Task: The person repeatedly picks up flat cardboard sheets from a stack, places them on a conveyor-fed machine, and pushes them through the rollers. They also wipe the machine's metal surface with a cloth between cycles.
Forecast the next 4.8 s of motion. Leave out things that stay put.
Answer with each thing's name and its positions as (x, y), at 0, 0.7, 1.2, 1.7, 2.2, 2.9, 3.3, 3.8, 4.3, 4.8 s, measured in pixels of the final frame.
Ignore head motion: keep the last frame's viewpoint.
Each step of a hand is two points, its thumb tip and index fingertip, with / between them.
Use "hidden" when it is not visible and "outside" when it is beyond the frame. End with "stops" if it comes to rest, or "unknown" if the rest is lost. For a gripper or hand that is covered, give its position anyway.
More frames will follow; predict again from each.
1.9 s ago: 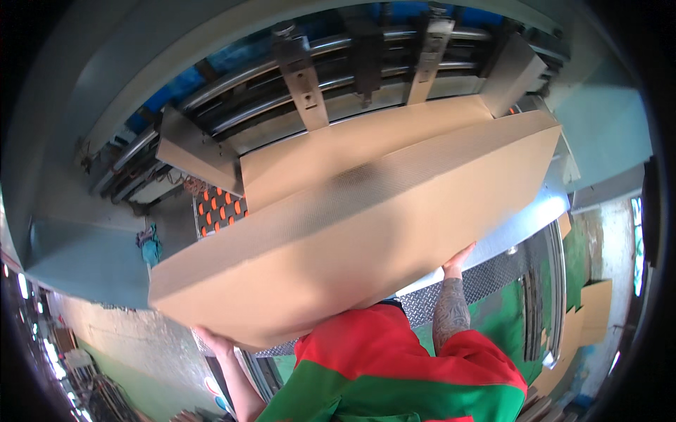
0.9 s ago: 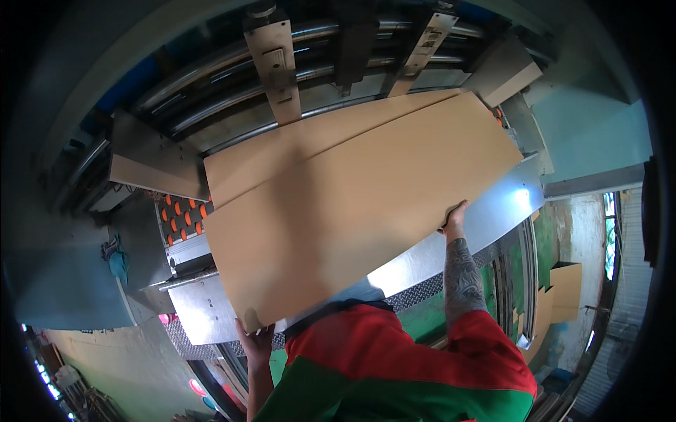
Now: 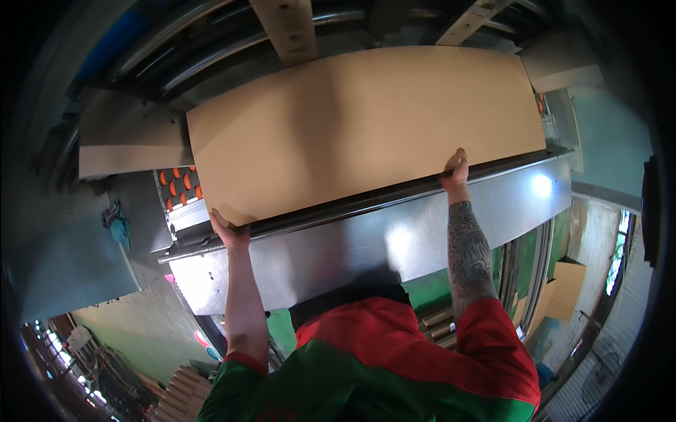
bundle of flat cardboard sheets: (364, 129) (363, 132) (352, 126) (345, 131) (353, 135) (379, 129) (386, 124) (388, 124) (385, 127) (378, 125)
left hand: (209, 214)/(221, 202) (204, 233)/(216, 210) (208, 221)/(218, 205) (215, 213)/(226, 197) (221, 212)/(240, 195) (228, 211)/(238, 199) (223, 211)/(233, 198) stops
right hand: (463, 148)/(452, 148) (461, 149)/(449, 145) (469, 164)/(452, 151) (458, 161)/(443, 146) (448, 158)/(428, 156) (468, 161)/(449, 151) (496, 156)/(481, 142) (491, 150)/(477, 145) (468, 148)/(460, 148) (488, 161)/(473, 150)

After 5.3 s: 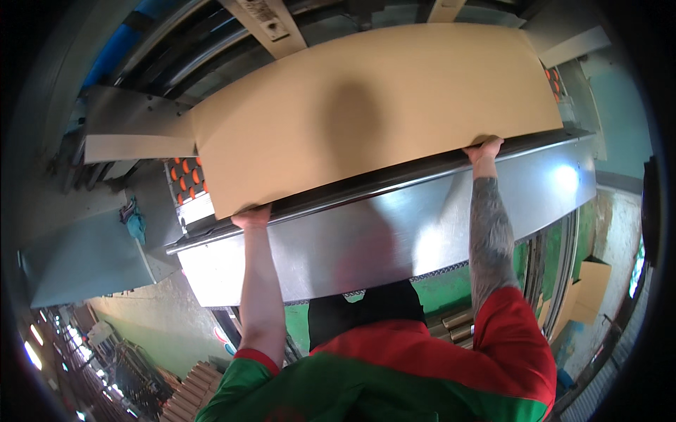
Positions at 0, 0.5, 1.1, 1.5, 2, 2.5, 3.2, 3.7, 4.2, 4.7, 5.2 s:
bundle of flat cardboard sheets: (370, 105) (363, 102) (372, 91) (372, 91) (372, 91) (372, 91) (372, 91) hidden hidden hidden hidden
left hand: (228, 204)/(241, 188) (252, 197)/(266, 197) (294, 296)/(296, 292) (285, 305)/(287, 303) (301, 301)/(296, 302) (316, 295)/(310, 290) (432, 322)/(429, 314) (468, 343)/(469, 335) (451, 409)/(455, 406) outside outside
right hand: (502, 136)/(485, 130) (427, 138)/(419, 140) (394, 274)/(403, 258) (390, 310)/(397, 303) (378, 325)/(386, 318) (386, 333)/(389, 326) (401, 361)/(396, 359) (376, 362)/(370, 357) (357, 378)/(353, 374) (303, 349)/(299, 343) (295, 352)/(289, 344)

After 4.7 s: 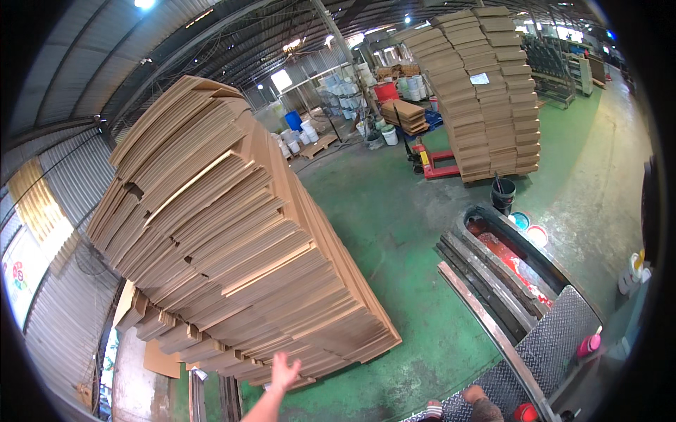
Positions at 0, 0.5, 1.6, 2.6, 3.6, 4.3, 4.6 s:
bundle of flat cardboard sheets: (164, 103) (164, 103) (158, 112) (83, 118) (49, 292) (130, 286) (152, 288)
left hand: (299, 362)/(287, 352) (216, 183)/(187, 167) (225, 150)/(207, 141) (227, 153)/(206, 142) unknown
right hand: (459, 393)/(465, 392) (469, 380)/(477, 379) (208, 69)/(190, 68) unknown

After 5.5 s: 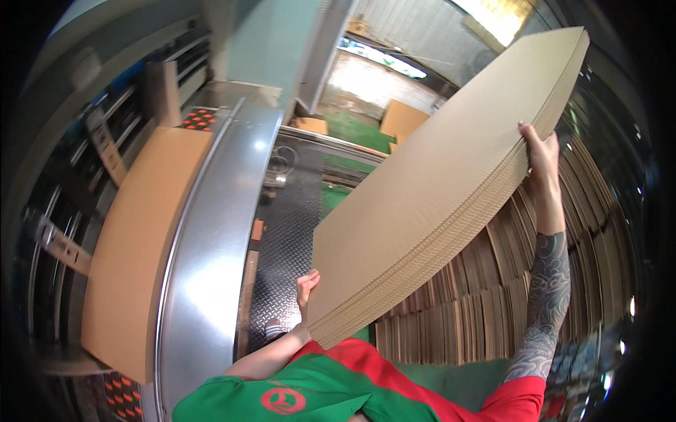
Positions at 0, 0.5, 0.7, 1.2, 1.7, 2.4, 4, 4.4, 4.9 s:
bundle of flat cardboard sheets: (444, 195) (318, 177) (285, 171) (227, 181) (222, 186) (180, 243) (187, 309) (183, 307) (182, 300)
left hand: (336, 291)/(324, 278) (259, 288)/(251, 284) (245, 289)/(237, 285) (220, 305)/(203, 304) (217, 291)/(187, 306) (183, 355)/(162, 369) outside outside outside
right hand: (523, 124)/(523, 123) (351, 107)/(352, 106) (305, 106)/(308, 106) (231, 126)/(245, 108) (234, 126)/(231, 120) (199, 148)/(199, 155) (209, 214)/(205, 214) (203, 226)/(196, 218) (199, 226)/(190, 216)

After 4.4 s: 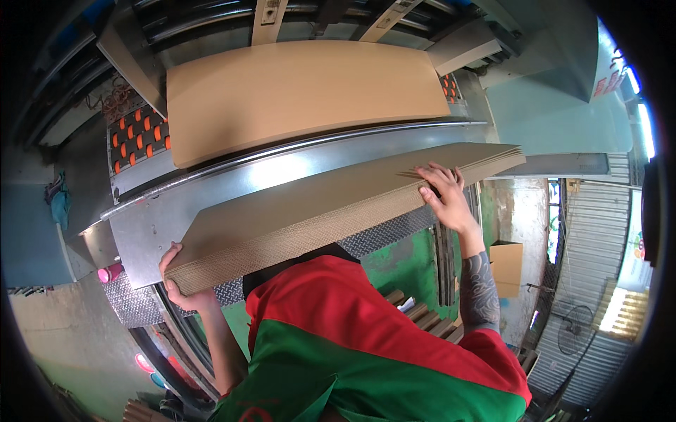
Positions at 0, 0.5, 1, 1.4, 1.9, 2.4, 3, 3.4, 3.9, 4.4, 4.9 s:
bundle of flat cardboard sheets: (338, 211) (345, 206) (345, 211) (333, 217) (384, 180) (413, 174) (400, 175) (370, 179) (359, 193) (350, 195) (359, 190)
left hand: (166, 282)/(172, 250) (160, 277)/(161, 243) (168, 290)/(178, 264) (200, 308)/(207, 272) (205, 260)/(211, 235) (199, 248)/(213, 216) (172, 267)/(186, 237) (208, 243)/(182, 213) (256, 245)/(210, 210) (250, 234)/(227, 208) (230, 229)/(222, 215)
right hand: (422, 190)/(420, 174) (420, 185)/(423, 168) (440, 188)/(447, 176) (475, 198)/(487, 183) (484, 202)/(501, 189) (478, 200)/(491, 187) (456, 170)/(456, 152) (451, 160)/(447, 148) (457, 160)/(451, 147) (460, 163)/(454, 148) (457, 164)/(452, 154)

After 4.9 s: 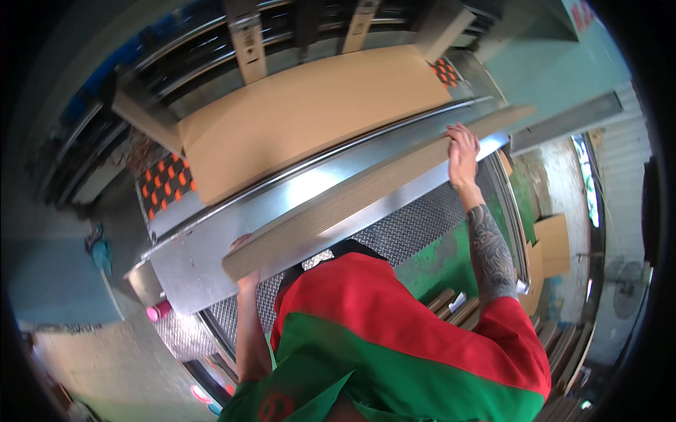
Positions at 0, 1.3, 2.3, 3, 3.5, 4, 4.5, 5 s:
bundle of flat cardboard sheets: (364, 190) (339, 165) (330, 150) (310, 113) (308, 112) (315, 110) (329, 111) (336, 110)
left hand: (257, 249)/(249, 238) (130, 313)/(123, 284) (230, 269)/(242, 271) (197, 198)/(205, 200) (198, 197)/(205, 196) (194, 194)/(203, 194) (202, 186)/(211, 186) (199, 185)/(206, 189)
right hand: (454, 141)/(448, 133) (415, 171)/(397, 159) (417, 149)/(404, 163) (380, 117)/(372, 128) (377, 120)/(379, 128) (380, 109)/(375, 113) (400, 107)/(393, 116) (400, 104)/(397, 118)

